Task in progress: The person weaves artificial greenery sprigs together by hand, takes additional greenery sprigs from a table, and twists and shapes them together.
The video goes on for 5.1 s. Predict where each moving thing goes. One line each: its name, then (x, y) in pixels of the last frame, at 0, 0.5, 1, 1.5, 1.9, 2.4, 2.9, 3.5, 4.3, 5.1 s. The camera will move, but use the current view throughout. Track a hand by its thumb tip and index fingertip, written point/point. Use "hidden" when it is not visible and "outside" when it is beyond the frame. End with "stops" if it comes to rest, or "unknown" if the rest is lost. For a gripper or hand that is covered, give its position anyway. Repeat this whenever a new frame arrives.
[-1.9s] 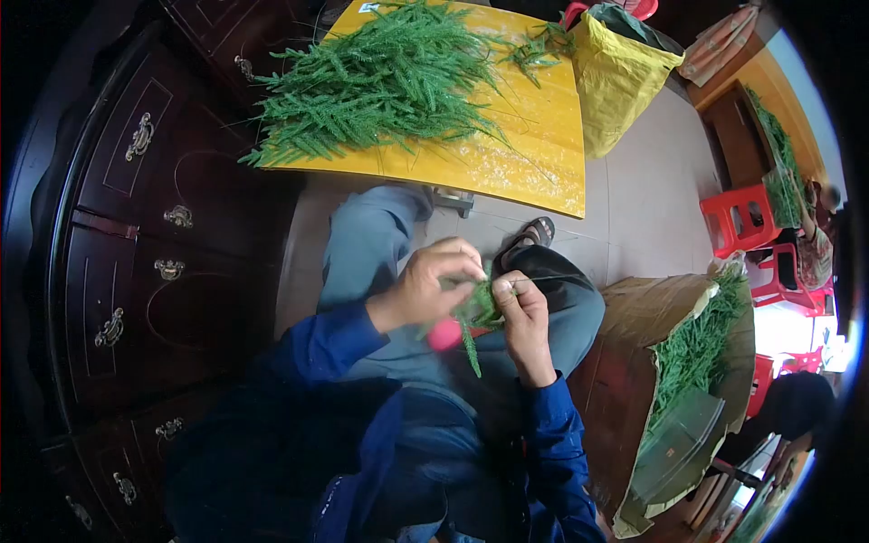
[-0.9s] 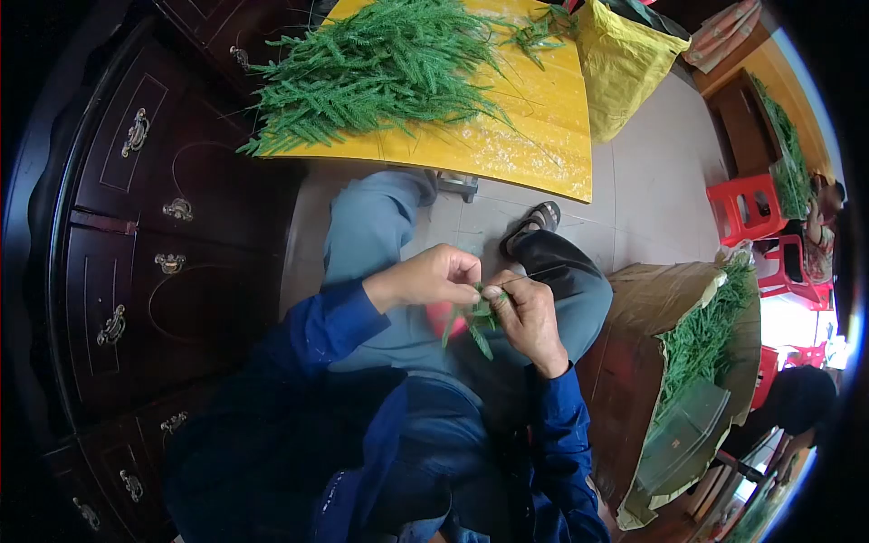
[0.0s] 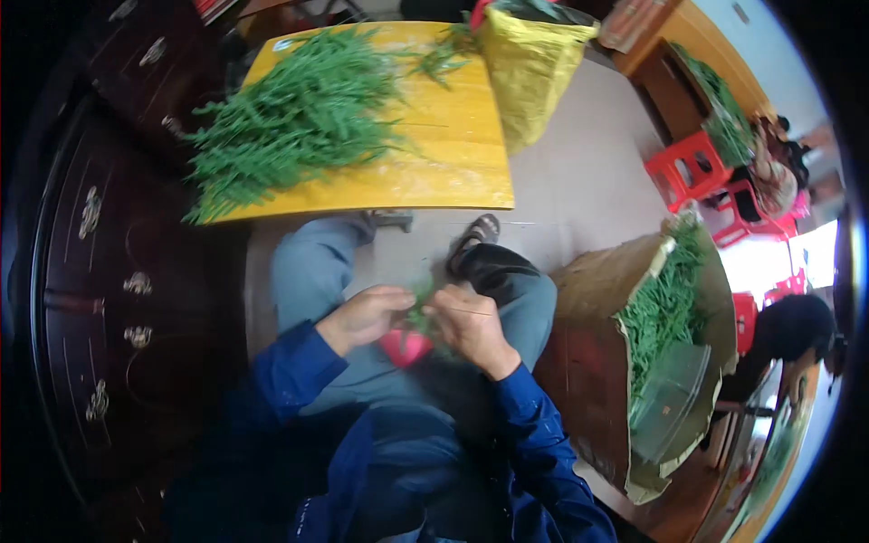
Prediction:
green artificial sprig: (420, 315) (416, 326) (413, 327) (417, 342) (418, 330) (417, 324) (423, 349) (419, 357) (422, 332) (417, 307)
left hand: (408, 298)/(423, 300) (407, 302)/(419, 306) (406, 309)/(419, 304) (406, 330)/(422, 325) (420, 311)/(409, 311) (406, 311)/(411, 305) (413, 326)/(431, 326) (412, 338)/(426, 334) (414, 307)/(408, 307) (408, 289)/(415, 290)
right hand: (431, 311)/(434, 306) (435, 325)/(432, 314) (427, 319)/(428, 307) (430, 336)/(429, 325) (430, 305)/(431, 308) (436, 299)/(436, 304) (432, 327)/(432, 324) (427, 328)/(430, 328) (425, 293)/(425, 313) (434, 295)/(435, 297)

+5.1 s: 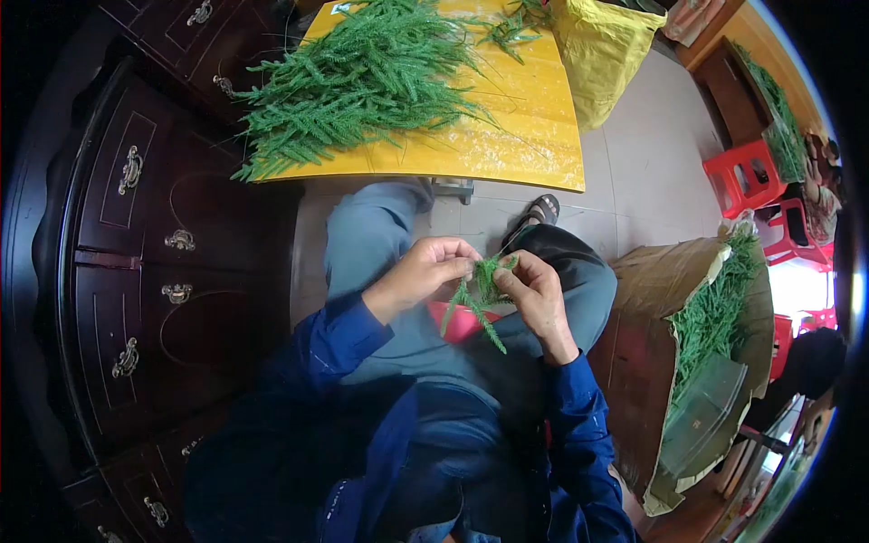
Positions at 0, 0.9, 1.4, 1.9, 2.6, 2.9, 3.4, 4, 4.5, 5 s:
green artificial sprig: (481, 284) (476, 279) (486, 279) (484, 279) (484, 289) (484, 288) (488, 292) (498, 47) (503, 25) (503, 25)
left hand: (474, 264)/(480, 266) (460, 259)/(474, 253) (466, 265)/(481, 258) (476, 272)/(477, 261) (475, 275)/(473, 270) (474, 272)/(473, 269) (478, 273)/(475, 270) (484, 30)/(495, 35) (490, 125)/(495, 127) (279, 72)/(276, 64)
right hand: (498, 273)/(499, 275) (487, 272)/(485, 273) (494, 275)/(486, 273) (493, 270)/(483, 269) (495, 269)/(501, 265) (497, 268)/(500, 264) (505, 260)/(498, 264) (548, 248)/(537, 239) (522, 262)/(513, 252) (501, 276)/(496, 265)

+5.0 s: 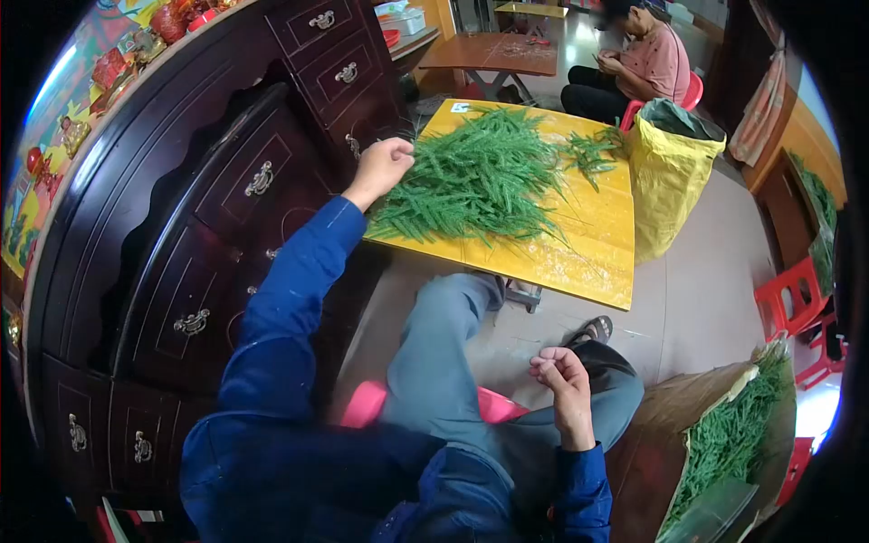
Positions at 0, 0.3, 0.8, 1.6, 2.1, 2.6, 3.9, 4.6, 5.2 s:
green artificial sprig: hidden hidden hidden (483, 116) (528, 122) (589, 346) (573, 340) (562, 358) (561, 365)
left hand: (411, 158)/(409, 150) (437, 129)/(438, 120) (435, 148)/(441, 146) (443, 96)/(442, 95) (472, 107)/(475, 106) (548, 319)/(559, 312) (512, 311)/(519, 311) (513, 306)/(522, 310) (525, 320)/(533, 315)
right hand: (545, 363)/(543, 354) (549, 362)/(547, 354) (549, 362)/(546, 356) (547, 363)/(545, 357) (548, 362)/(545, 357) (602, 348)/(584, 340) (580, 348)/(571, 331) (602, 351)/(584, 344) (600, 347)/(584, 344)

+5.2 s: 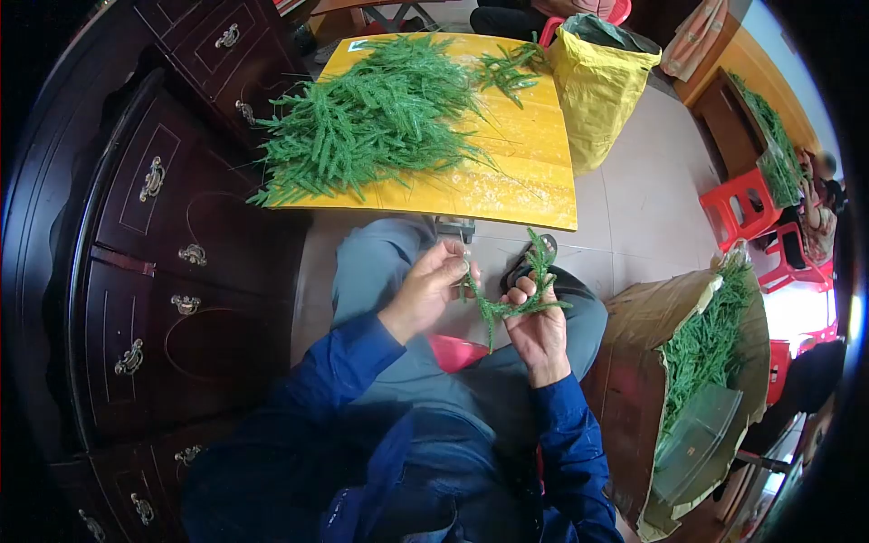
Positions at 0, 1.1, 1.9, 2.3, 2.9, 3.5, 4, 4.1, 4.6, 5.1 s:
green artificial sprig: (513, 305) (497, 296) (496, 286) (488, 292) (486, 294) (485, 292) (485, 292) (485, 291) (487, 294) (494, 293)
left hand: (462, 263)/(471, 255) (489, 280)/(496, 274) (484, 273)/(489, 263) (485, 285)/(494, 275) (486, 288)/(493, 282) stops
right hand: (553, 278)/(535, 278) (519, 280)/(508, 281) (510, 287)/(512, 287) (501, 293)/(504, 288) (495, 294)/(498, 295) (503, 288)/(502, 292) (504, 291)/(502, 286) (503, 290)/(501, 287) (508, 283)/(503, 288) (511, 281)/(508, 286)

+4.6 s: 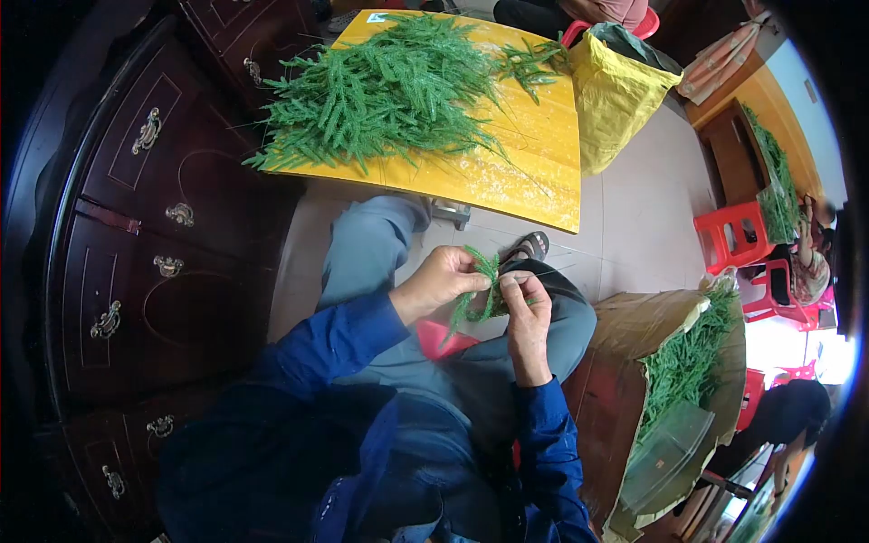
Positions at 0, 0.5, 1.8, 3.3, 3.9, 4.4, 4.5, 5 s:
green artificial sprig: (485, 286) (492, 286) (485, 293) (494, 299) (489, 304) (482, 312) (478, 318) (474, 325)
left hand: (486, 284)/(491, 279) (489, 282)/(492, 273) (490, 280)/(492, 275) (494, 282)/(498, 274) (489, 292)/(499, 282) (482, 293)/(485, 294) (479, 300)/(482, 301) (478, 302)/(484, 308)
right hand: (508, 278)/(502, 282) (512, 276)/(507, 281) (505, 280)/(501, 282) (514, 279)/(509, 282) (513, 278)/(509, 283) (504, 289)/(505, 291) (497, 293)/(499, 295) (494, 298)/(493, 303)

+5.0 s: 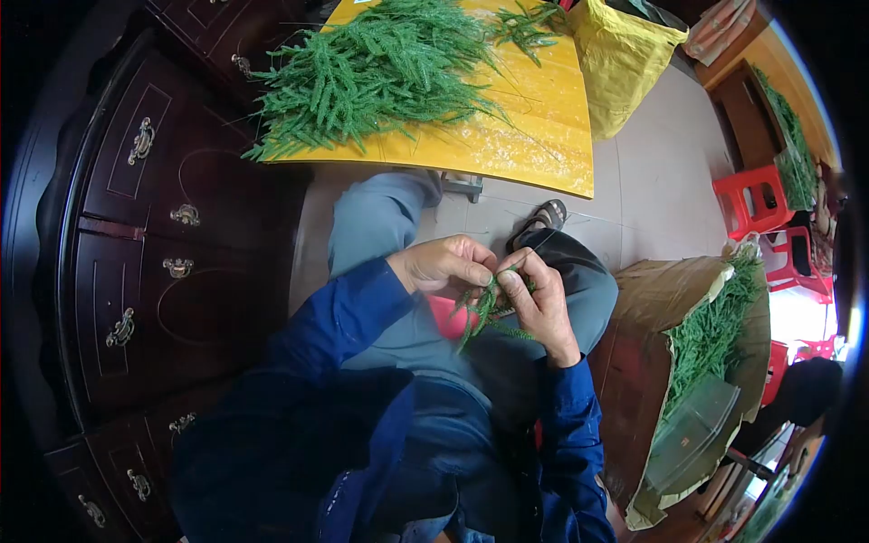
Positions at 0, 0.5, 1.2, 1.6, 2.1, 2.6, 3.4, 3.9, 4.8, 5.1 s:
green artificial sprig: (485, 301) (484, 304) (493, 279) (490, 274) (490, 260) (495, 269) (491, 288) (492, 296) (499, 267) (490, 281)
left hand: (487, 277)/(495, 283) (489, 266)/(483, 260) (490, 253)/(493, 263) (489, 258)/(494, 267) (494, 253)/(498, 252) (492, 249)/(501, 250) (494, 260)/(501, 270) (485, 287)/(498, 285) (485, 250)/(495, 240) (489, 257)/(494, 271)
right hand: (504, 272)/(504, 277) (503, 260)/(505, 262) (503, 266)/(504, 264) (501, 280)/(496, 277) (508, 254)/(508, 259) (517, 247)/(514, 249) (512, 261)/(512, 266) (505, 274)/(507, 281) (523, 253)/(519, 255) (510, 268)/(512, 267)

